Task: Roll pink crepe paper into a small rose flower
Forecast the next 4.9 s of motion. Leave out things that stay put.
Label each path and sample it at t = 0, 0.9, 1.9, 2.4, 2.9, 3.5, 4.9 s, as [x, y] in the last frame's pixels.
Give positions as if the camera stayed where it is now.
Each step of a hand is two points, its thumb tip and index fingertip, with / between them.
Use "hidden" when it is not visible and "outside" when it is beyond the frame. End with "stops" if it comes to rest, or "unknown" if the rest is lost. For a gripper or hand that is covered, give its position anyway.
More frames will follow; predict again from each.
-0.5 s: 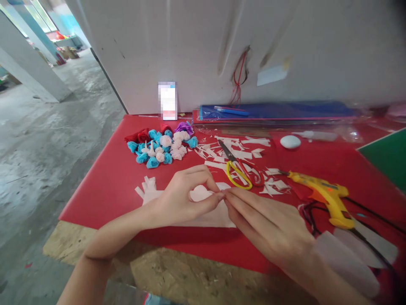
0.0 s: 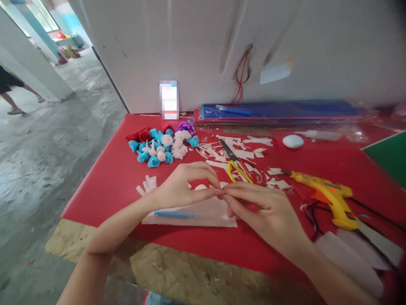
pink crepe paper petal: [206, 189] [185, 185] hidden hidden hidden hidden hidden
pink crepe paper petal: hidden hidden [186, 187] [187, 189] [188, 189] [186, 189] [189, 200]
thin toothpick: hidden hidden [203, 210] [199, 213] [199, 216] [197, 218] [193, 215]
left hand: [223, 191]/[220, 194] [202, 164]/[198, 171] [184, 185]/[182, 188] [185, 187]/[184, 190] [184, 187]/[183, 192] [187, 186]/[187, 188] [199, 205]/[195, 196]
right hand: [229, 189]/[223, 202] [238, 191]/[229, 196] [207, 205]/[203, 212] [204, 208]/[202, 218] [205, 212]/[207, 227] [202, 214]/[204, 226] [205, 210]/[194, 220]

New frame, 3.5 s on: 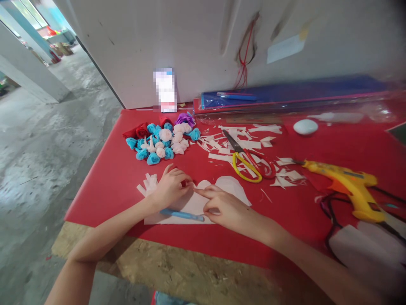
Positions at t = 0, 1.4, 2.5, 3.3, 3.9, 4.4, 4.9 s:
pink crepe paper petal: [188, 186] [192, 200] [198, 202] [206, 234] [204, 234] [203, 226] [205, 227]
left hand: [189, 182]/[190, 185] [202, 205]/[198, 196] [196, 202]/[203, 201] [201, 231]/[212, 233] [201, 231]/[211, 225] [198, 224]/[208, 219] [203, 225]/[211, 217]
right hand: [207, 211]/[210, 224] [209, 211]/[198, 223] [216, 207]/[205, 216] [209, 228]/[209, 243] [207, 228]/[210, 239] [210, 219]/[209, 227] [210, 218]/[210, 235]

